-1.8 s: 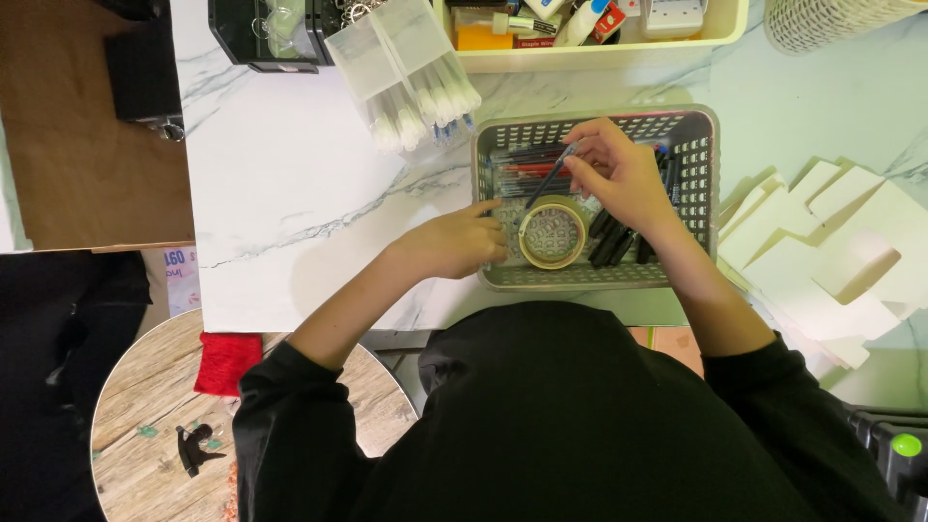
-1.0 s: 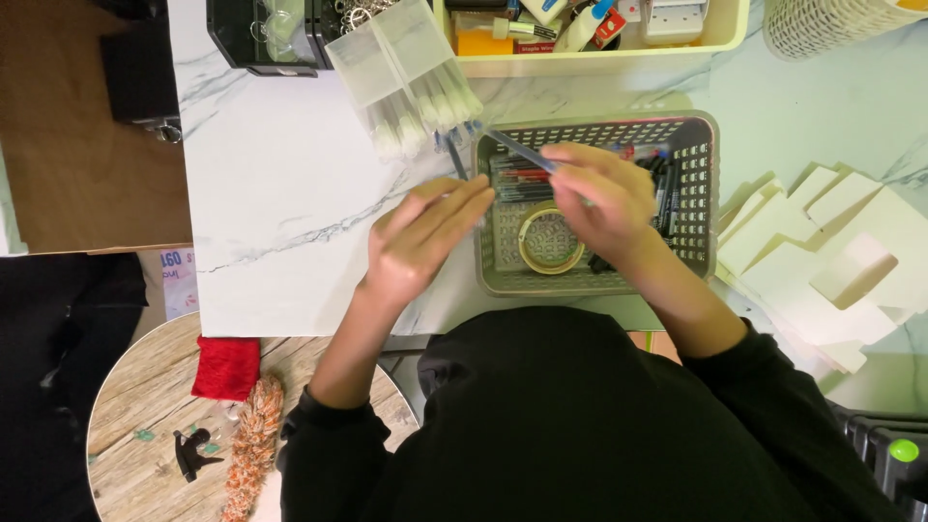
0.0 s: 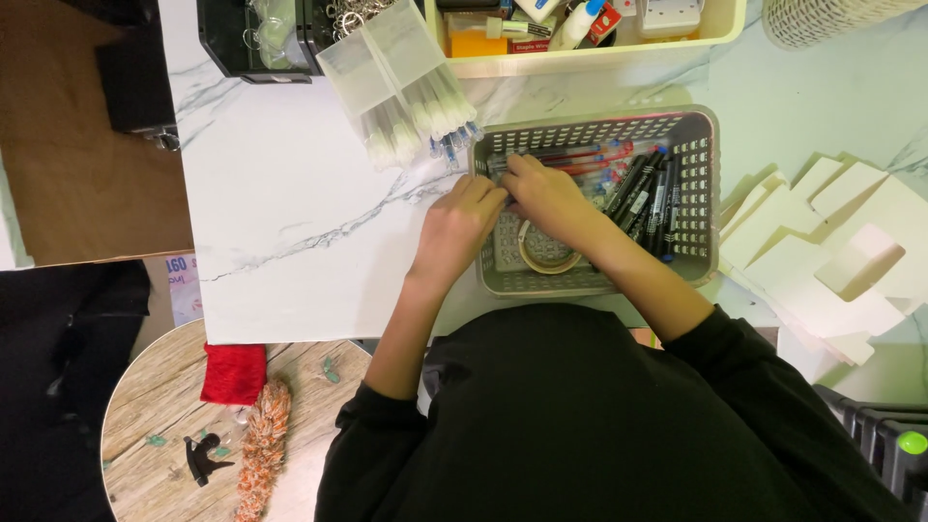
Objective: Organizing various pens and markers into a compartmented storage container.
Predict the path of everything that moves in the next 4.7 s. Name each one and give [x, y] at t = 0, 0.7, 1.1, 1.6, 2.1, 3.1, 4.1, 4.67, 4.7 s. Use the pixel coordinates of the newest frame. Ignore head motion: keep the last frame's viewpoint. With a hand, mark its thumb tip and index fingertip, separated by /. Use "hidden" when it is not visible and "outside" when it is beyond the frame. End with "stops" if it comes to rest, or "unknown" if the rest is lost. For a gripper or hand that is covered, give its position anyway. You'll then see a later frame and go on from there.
blue pen: hidden [560, 199] [531, 170] [475, 144] [456, 132] [456, 126] hidden hidden hidden
blue pen: hidden hidden [457, 206] [441, 178] [436, 141] hidden hidden hidden hidden
left hand: [497, 207]/[501, 194] [526, 212]/[517, 189] [485, 268]/[470, 261] [468, 218]/[462, 207] [458, 187]/[456, 169] [452, 143]/[445, 127] [491, 201]/[500, 185] [512, 199]/[514, 194] [512, 199]/[515, 194]
right hand: [514, 211]/[509, 191] [532, 212]/[532, 192] [558, 206]/[562, 186] [493, 191]/[487, 168] [473, 164]/[462, 140] [467, 136]/[469, 122] [483, 143]/[473, 128] [545, 201]/[547, 196] [547, 201]/[549, 196]

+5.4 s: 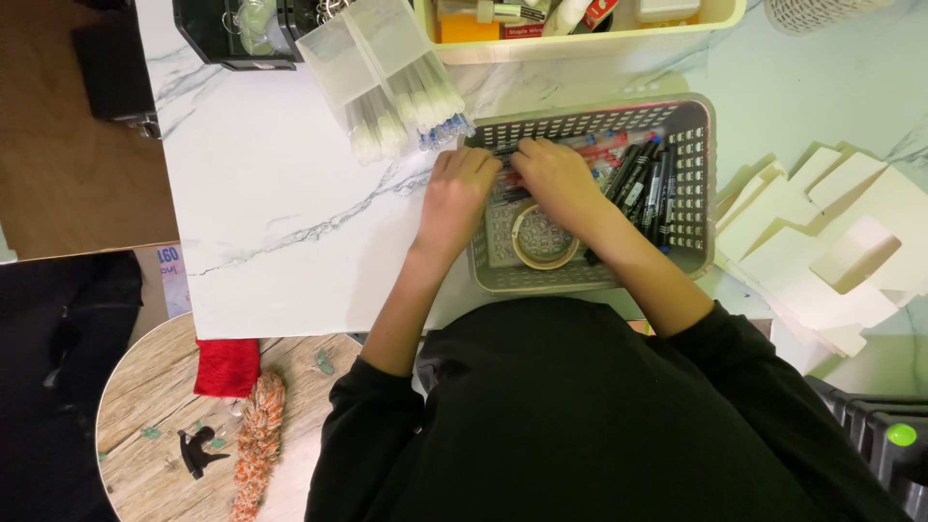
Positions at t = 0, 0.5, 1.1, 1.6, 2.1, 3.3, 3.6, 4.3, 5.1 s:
red pen: hidden [528, 172] [493, 203] [415, 174] hidden hidden hidden hidden hidden
red pen: hidden hidden [450, 230] [384, 199] hidden hidden hidden hidden hidden
red pen: hidden hidden hidden hidden hidden hidden hidden [361, 200] [398, 177]
red pen: hidden hidden hidden hidden hidden hidden [507, 176] [396, 175] [427, 168]
left hand: [483, 182]/[496, 163] [487, 174]/[482, 146] [447, 234]/[434, 213] [406, 229]/[395, 224] [434, 222]/[429, 214] [523, 194]/[520, 180] [507, 224]/[504, 204] [389, 221]/[377, 218] [500, 223]/[505, 214]
right hand: [523, 179]/[521, 171] [526, 181]/[537, 164] [502, 207]/[512, 172] [448, 210]/[432, 199] [474, 197]/[460, 189] [550, 176]/[553, 168] [536, 186]/[527, 147] [442, 205]/[405, 186] [530, 186]/[529, 178]

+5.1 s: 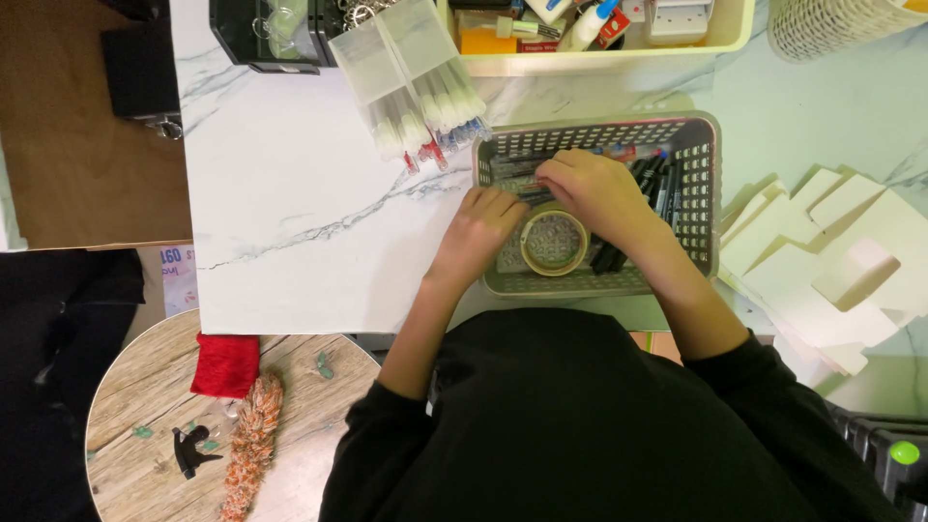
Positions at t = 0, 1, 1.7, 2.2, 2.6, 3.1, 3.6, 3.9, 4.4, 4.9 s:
red pen: hidden hidden [548, 229] [409, 184] [409, 163] [417, 169] hidden hidden hidden hidden
red pen: hidden [585, 211] [585, 212] [446, 166] [431, 154] hidden hidden hidden hidden hidden
left hand: [515, 221]/[521, 211] [543, 187]/[551, 178] [546, 267]/[544, 253] [427, 216]/[418, 207] [431, 192]/[418, 169] [433, 188]/[427, 177] [542, 214]/[548, 202] [544, 173]/[550, 168] [546, 166]/[549, 160] [567, 208]/[557, 192]
right hand: [545, 186]/[545, 178] [593, 221]/[599, 203] [591, 221]/[602, 199] [477, 201]/[471, 190] [448, 186]/[444, 164] [458, 170]/[443, 154] [585, 167]/[584, 158] [586, 178]/[587, 171] [594, 175]/[591, 171] [586, 183]/[584, 161]

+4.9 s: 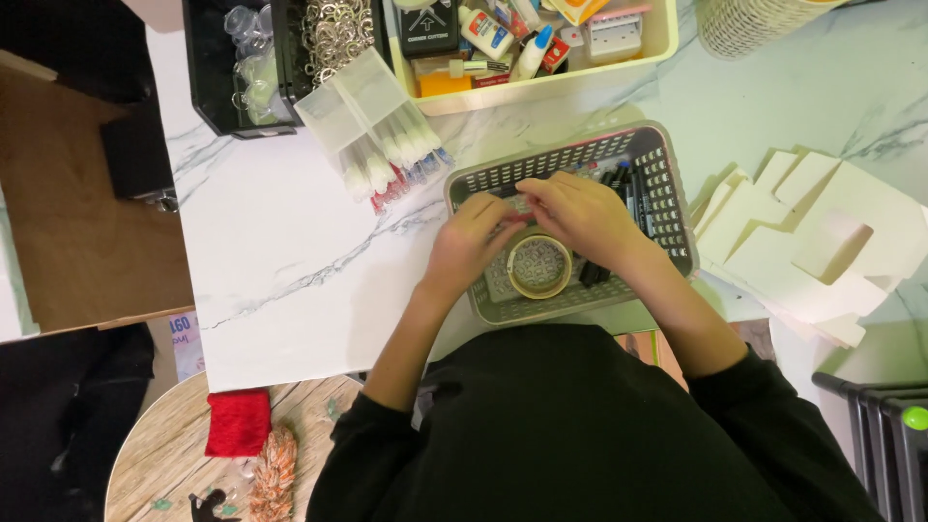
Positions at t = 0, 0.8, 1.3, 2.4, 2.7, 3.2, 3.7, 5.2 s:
red pen: [515, 218] [375, 212] [370, 200] hidden hidden hidden hidden hidden
dark ink pen: hidden hidden hidden hidden [504, 201] [470, 223] [425, 193] hidden
dark ink pen: hidden hidden hidden [517, 191] [517, 189] [495, 190] [453, 167] [424, 157]
left hand: [520, 231]/[508, 218] [388, 240]/[380, 239] [445, 249]/[438, 238] [487, 228]/[496, 218] [500, 220]/[496, 204] [467, 265]/[457, 248] [440, 227]/[431, 219] [458, 235]/[459, 222]
right hand: [532, 207]/[525, 188] [427, 224]/[414, 213] [465, 217]/[450, 204] [562, 205]/[554, 200] [545, 208]/[542, 195] [513, 184]/[502, 161] [477, 199]/[480, 191] [436, 187]/[415, 162]

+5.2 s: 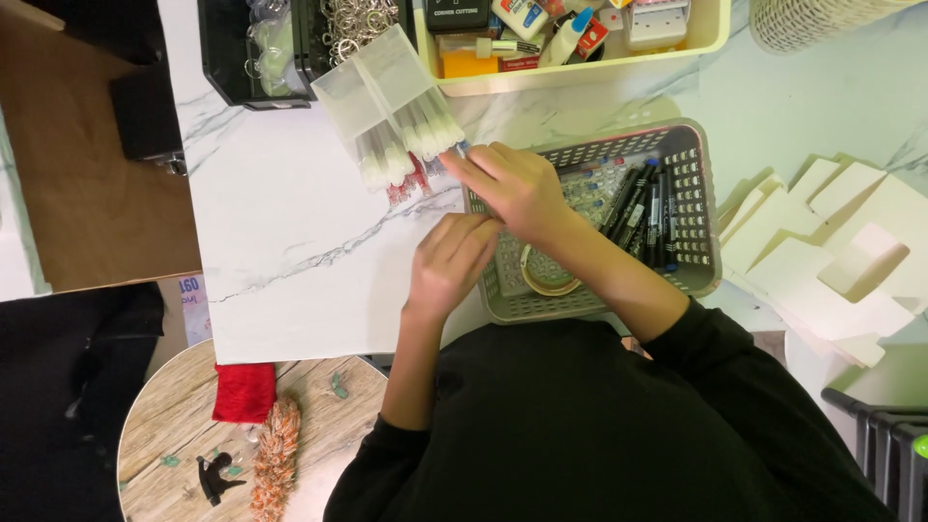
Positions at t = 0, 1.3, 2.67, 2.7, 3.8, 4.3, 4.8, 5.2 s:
dark ink pen: hidden hidden hidden hidden hidden hidden [554, 211] [493, 212]
dark ink pen: hidden hidden hidden hidden [523, 183] [528, 178] [535, 172] [542, 165]
left hand: [489, 233]/[492, 222] [528, 217]/[531, 212] [473, 254]/[458, 255] [472, 252]/[456, 254] [508, 214]/[511, 194] [515, 221]/[520, 208] [540, 223]/[539, 207] [500, 266]/[498, 251]
right hand: [468, 183]/[449, 156] [571, 211]/[567, 202] [509, 202]/[509, 201] [505, 201]/[501, 199] [554, 188]/[540, 175] [571, 207]/[566, 202] [577, 191]/[583, 177] [563, 180]/[586, 167]

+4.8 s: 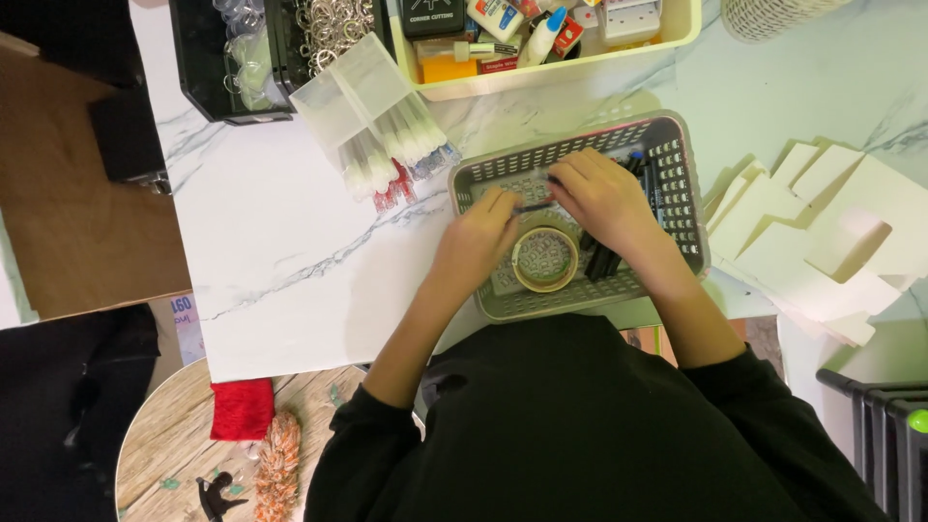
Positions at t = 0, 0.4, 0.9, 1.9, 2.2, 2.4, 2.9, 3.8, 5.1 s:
dark ink pen: [531, 210] [461, 215] [431, 217] [428, 175] hidden hidden hidden hidden hidden
dark ink pen: [505, 173] [509, 165] [450, 184] [434, 167] hidden hidden hidden hidden hidden
red pen: hidden hidden [556, 186] [556, 186] [556, 186] [556, 186] [506, 211] [403, 263] [354, 204]
left hand: [517, 223]/[515, 207] [474, 268]/[468, 254] [452, 259]/[439, 246] [432, 194]/[421, 184] [423, 197]/[416, 188] [424, 200]/[417, 188] [510, 230]/[510, 215] [441, 314]/[421, 309] [360, 221]/[342, 207]
right hand: [552, 189]/[556, 174] [531, 179]/[551, 166] [466, 214]/[476, 213] [452, 196]/[446, 184] [441, 181]/[441, 165] [443, 170]/[434, 156] [546, 208]/[534, 204] [433, 290]/[419, 277] [398, 221]/[367, 203]

